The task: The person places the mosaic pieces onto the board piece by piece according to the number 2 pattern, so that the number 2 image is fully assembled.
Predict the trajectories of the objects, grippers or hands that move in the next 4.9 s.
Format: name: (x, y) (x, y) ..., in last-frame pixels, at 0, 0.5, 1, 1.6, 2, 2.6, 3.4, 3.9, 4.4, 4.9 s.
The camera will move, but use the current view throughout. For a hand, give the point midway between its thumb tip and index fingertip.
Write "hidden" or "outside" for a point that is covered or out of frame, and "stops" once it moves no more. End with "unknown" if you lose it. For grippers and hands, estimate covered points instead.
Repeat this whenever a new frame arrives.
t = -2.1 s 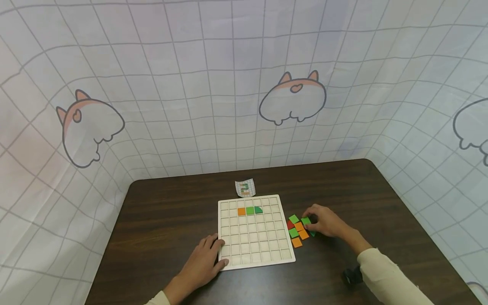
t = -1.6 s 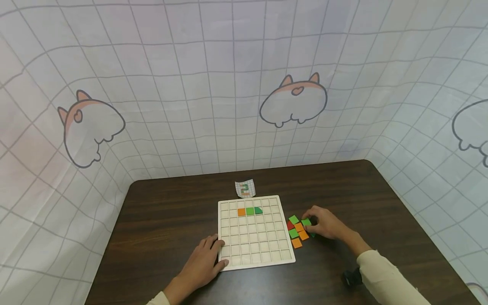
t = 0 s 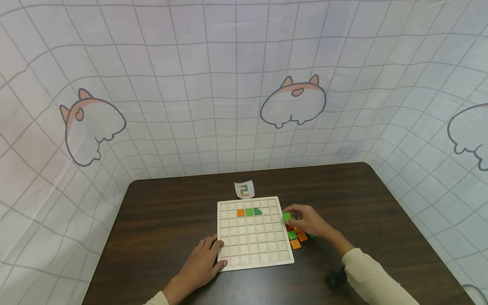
light green square tile: (287, 217) (278, 217) (270, 217) (264, 217) (260, 218) stops
right hand: (282, 215) (275, 215) (268, 215) (260, 215) (257, 216) (257, 216) (256, 217) (256, 217) (266, 218) (298, 221)

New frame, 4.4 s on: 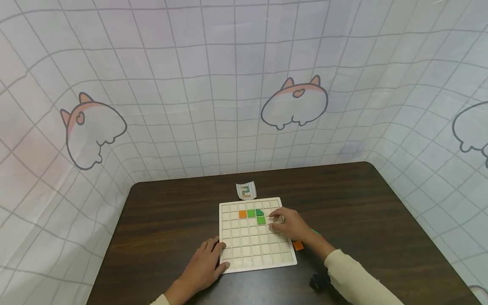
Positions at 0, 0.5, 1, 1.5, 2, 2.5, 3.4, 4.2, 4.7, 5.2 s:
dark green quarter-circle tile: (316, 232) (316, 232) (314, 232) (313, 233) (312, 234) (311, 236) (305, 227) (288, 226) (282, 227) (278, 226)
right hand: (268, 218) (301, 221) (309, 229) (309, 231) (308, 232) (307, 234) (301, 226) (284, 225) (279, 226) (274, 224)

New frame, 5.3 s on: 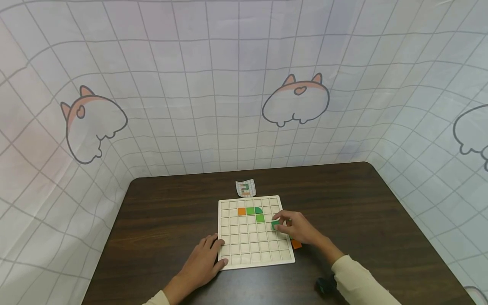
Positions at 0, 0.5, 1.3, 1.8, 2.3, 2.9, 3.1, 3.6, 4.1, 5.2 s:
dark green quarter-circle tile: (275, 224) (268, 227) (261, 227) stops
right hand: (272, 222) (264, 224) (258, 225) (260, 223) (259, 223) (259, 223) (259, 223) (259, 223) (269, 219) (289, 216)

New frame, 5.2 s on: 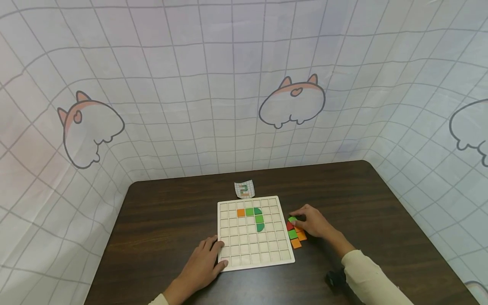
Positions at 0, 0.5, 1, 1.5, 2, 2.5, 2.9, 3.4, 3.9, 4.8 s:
light green square tile: (293, 219) (295, 221) (296, 222) (297, 220) (287, 220) (279, 222) (271, 222) (263, 223) (260, 224) (255, 227)
right hand: (289, 216) (291, 219) (290, 218) (288, 218) (282, 218) (275, 221) (267, 221) (261, 222) (257, 223) (252, 226)

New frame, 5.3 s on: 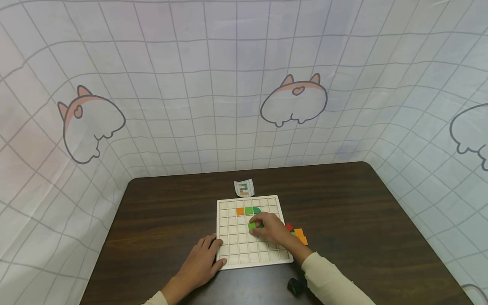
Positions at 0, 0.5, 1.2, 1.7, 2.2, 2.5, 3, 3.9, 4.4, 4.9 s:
right hand: (249, 224) (249, 225) (248, 225) (252, 223) (279, 220) (287, 222) stops

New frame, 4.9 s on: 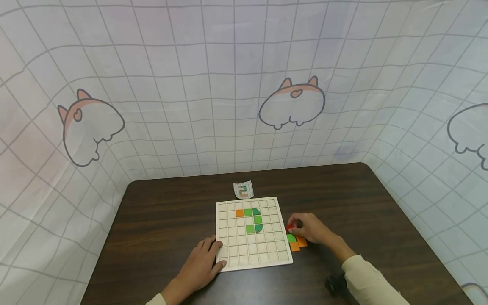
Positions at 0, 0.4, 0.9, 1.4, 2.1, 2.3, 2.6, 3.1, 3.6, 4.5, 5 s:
red quarter-circle tile: (291, 226) (289, 223) (281, 221) (271, 221) (255, 223) (250, 223) (247, 223) (243, 228) stops
right hand: (286, 225) (285, 222) (275, 221) (266, 221) (253, 221) (249, 221) (245, 221) (241, 226) stops

